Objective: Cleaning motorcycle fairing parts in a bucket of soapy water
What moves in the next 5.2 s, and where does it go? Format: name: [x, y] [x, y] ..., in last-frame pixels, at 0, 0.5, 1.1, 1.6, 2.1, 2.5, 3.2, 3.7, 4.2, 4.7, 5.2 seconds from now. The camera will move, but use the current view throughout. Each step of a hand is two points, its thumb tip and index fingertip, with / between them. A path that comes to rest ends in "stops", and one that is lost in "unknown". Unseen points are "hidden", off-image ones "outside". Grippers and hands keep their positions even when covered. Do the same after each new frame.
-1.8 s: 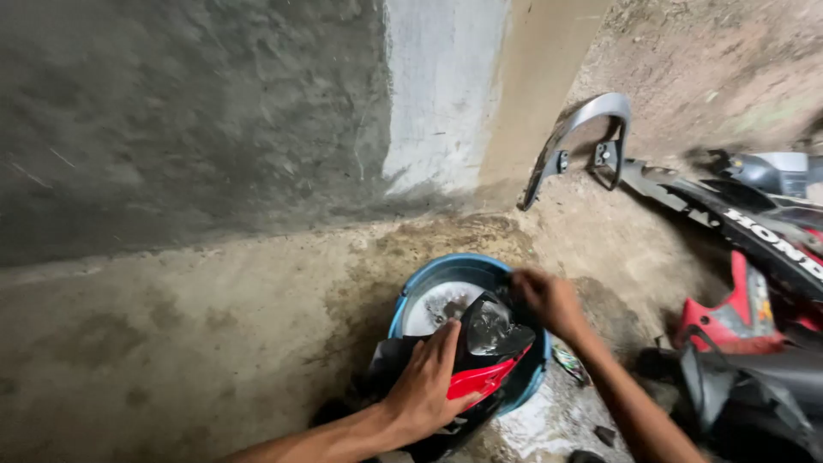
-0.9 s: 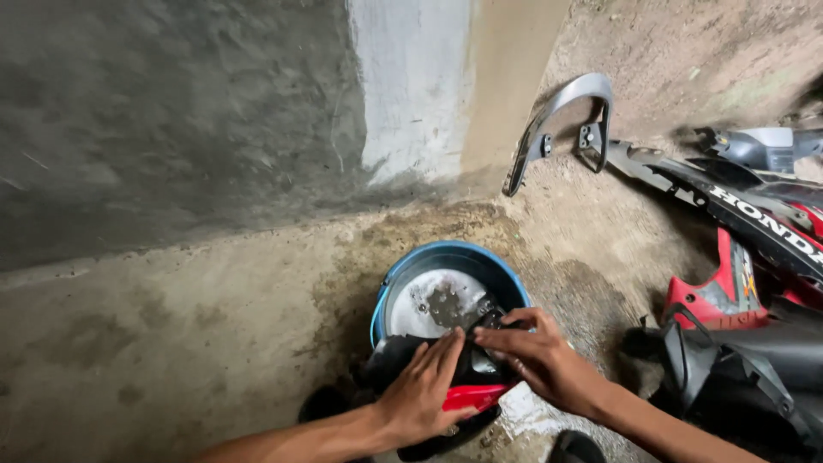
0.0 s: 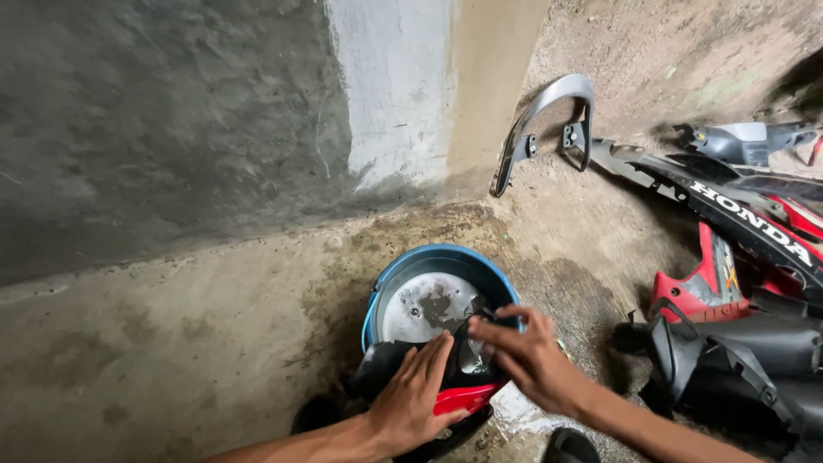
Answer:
left hand: [468, 415]/[449, 339] [462, 406]/[442, 330] [466, 408]/[444, 332] [473, 405]/[447, 334] [471, 404]/[444, 335] [470, 400]/[444, 334] [472, 407]/[449, 339] [464, 416]/[443, 339] [446, 422]/[443, 342] stops
right hand: [492, 351]/[470, 327] [497, 346]/[479, 328] [464, 387]/[452, 351] [481, 387]/[461, 364] [478, 385]/[462, 362] [472, 378]/[457, 344] [469, 384]/[451, 338] [467, 396]/[458, 324] [474, 400]/[459, 328] [466, 410]/[455, 335] [464, 405]/[463, 329]

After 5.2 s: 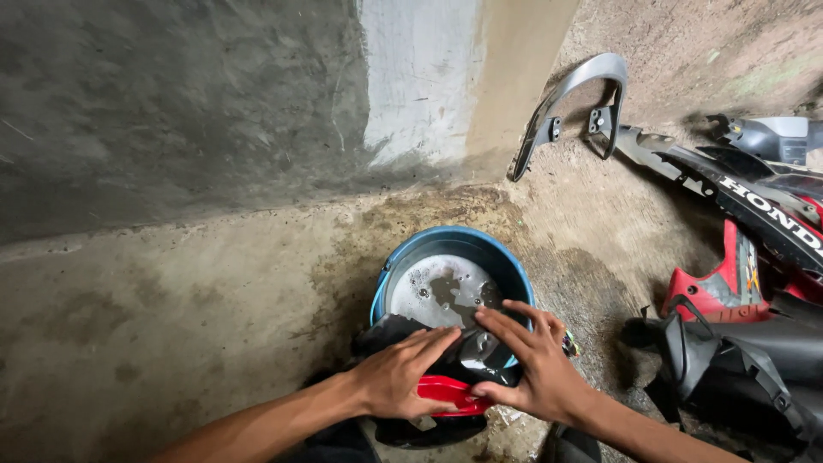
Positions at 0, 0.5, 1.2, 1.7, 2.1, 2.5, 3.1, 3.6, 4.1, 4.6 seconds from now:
right hand: [475, 393]/[478, 316] [475, 396]/[477, 317] [476, 390]/[468, 345] [477, 390]/[470, 348] [477, 390]/[474, 321] [479, 384]/[478, 310] [481, 384]/[475, 320] [481, 384]/[475, 325] [484, 385]/[477, 324] [488, 387]/[471, 351]

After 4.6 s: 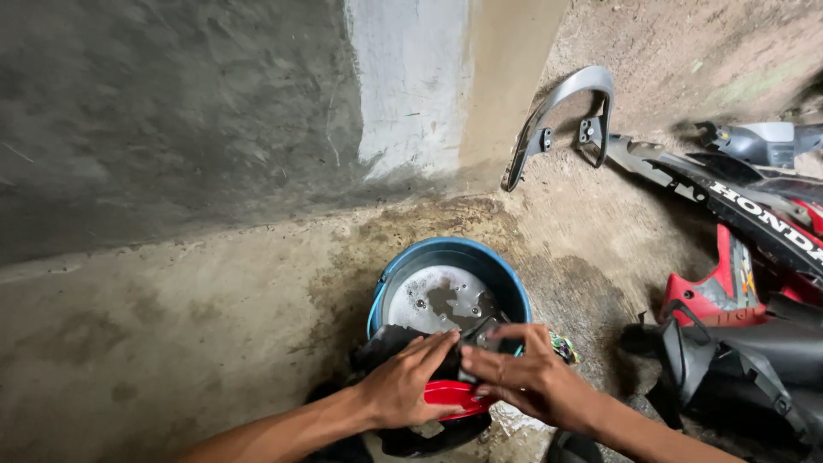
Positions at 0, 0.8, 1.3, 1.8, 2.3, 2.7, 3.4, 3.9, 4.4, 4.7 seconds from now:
right hand: [483, 394]/[465, 358] [481, 386]/[477, 314] [482, 388]/[474, 318] [481, 386]/[472, 330] [481, 385]/[468, 336] [482, 382]/[474, 326] [481, 382]/[473, 326] [482, 385]/[481, 308] [482, 384]/[481, 310] [481, 386]/[467, 345]

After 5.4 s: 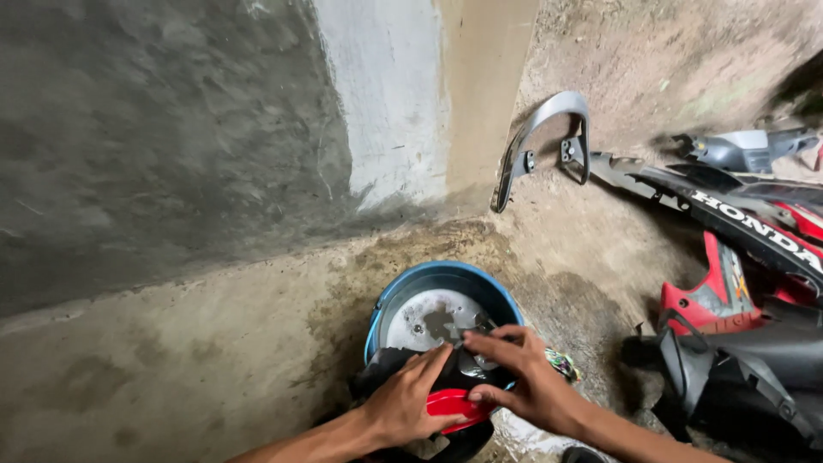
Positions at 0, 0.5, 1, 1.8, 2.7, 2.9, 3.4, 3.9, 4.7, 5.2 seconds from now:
red and black motorcycle headlight fairing: [430, 391] [432, 393] [441, 399] [433, 390] [423, 373] [419, 352] [452, 324] [444, 333] [428, 329] [381, 309]
small dark piece of sandpaper: hidden hidden [483, 326] [481, 316] [514, 316] [522, 309] [539, 380] [551, 369] [544, 342] [540, 306]
left hand: [465, 419]/[450, 344] [467, 420]/[451, 346] [476, 428]/[461, 353] [475, 412]/[452, 340] [451, 391]/[439, 314] [456, 363]/[464, 292] [488, 368]/[519, 332] [483, 375]/[507, 334] [437, 304]/[398, 295] [415, 328]/[384, 307]
right hand: [473, 397]/[466, 340] [486, 365]/[469, 333] [494, 345]/[480, 335] [491, 327]/[477, 317] [513, 320]/[507, 334] [522, 313]/[507, 315] [543, 384]/[539, 374] [559, 374]/[556, 370] [543, 344]/[539, 340] [476, 346]/[474, 334]

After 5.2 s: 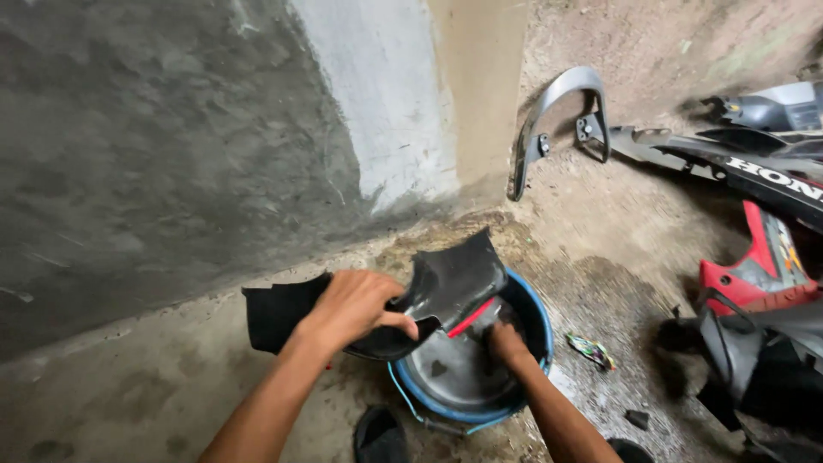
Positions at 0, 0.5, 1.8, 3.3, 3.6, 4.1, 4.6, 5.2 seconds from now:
red and black motorcycle headlight fairing: [383, 313] [403, 310] [480, 333] [481, 333] [481, 333] [478, 333] [473, 339] [467, 346]
small dark piece of sandpaper: [550, 298] [542, 261] hidden hidden hidden hidden hidden hidden
left hand: [417, 330]/[387, 310] [457, 326]/[426, 305] [500, 351]/[504, 304] [499, 348]/[495, 300] [495, 344]/[497, 300] [499, 343]/[492, 296] [499, 352]/[498, 300] [486, 330]/[493, 310]
right hand: [495, 340]/[493, 327] [554, 262]/[548, 257] [528, 362]/[534, 317] [494, 324]/[517, 277] [491, 334]/[518, 286] [505, 370]/[512, 313] [517, 375]/[517, 337] [490, 376]/[507, 337]

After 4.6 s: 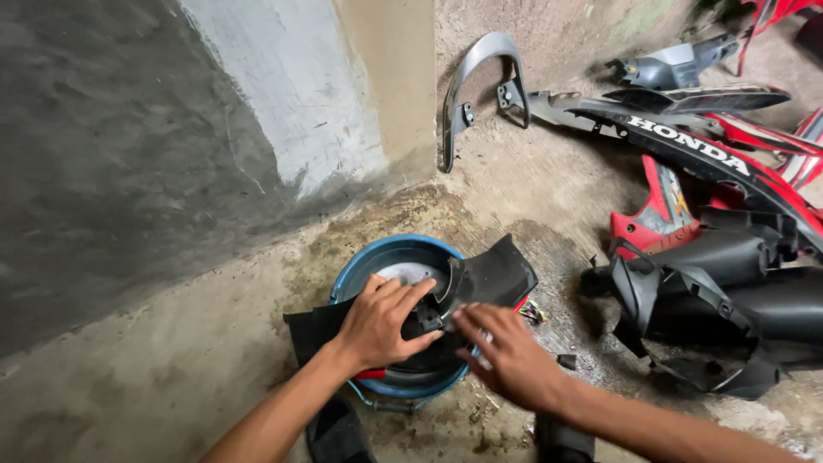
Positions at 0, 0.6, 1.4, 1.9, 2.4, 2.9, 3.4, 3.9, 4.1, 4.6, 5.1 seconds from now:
left hand: [439, 333]/[432, 282] [423, 313]/[428, 292] [424, 316]/[433, 296] [423, 315]/[431, 297] [423, 317]/[431, 302] [422, 314]/[431, 297] [417, 326]/[423, 280] [415, 335]/[422, 284] [417, 343]/[425, 288] stops
right hand: [457, 353]/[454, 316] [432, 358]/[444, 317] [422, 362]/[451, 315] [414, 373]/[445, 324] [411, 369]/[445, 327] [421, 346]/[451, 307] [426, 318]/[457, 286] [424, 299]/[453, 272] [414, 336]/[451, 297] [413, 344]/[448, 307] [412, 347]/[444, 311]

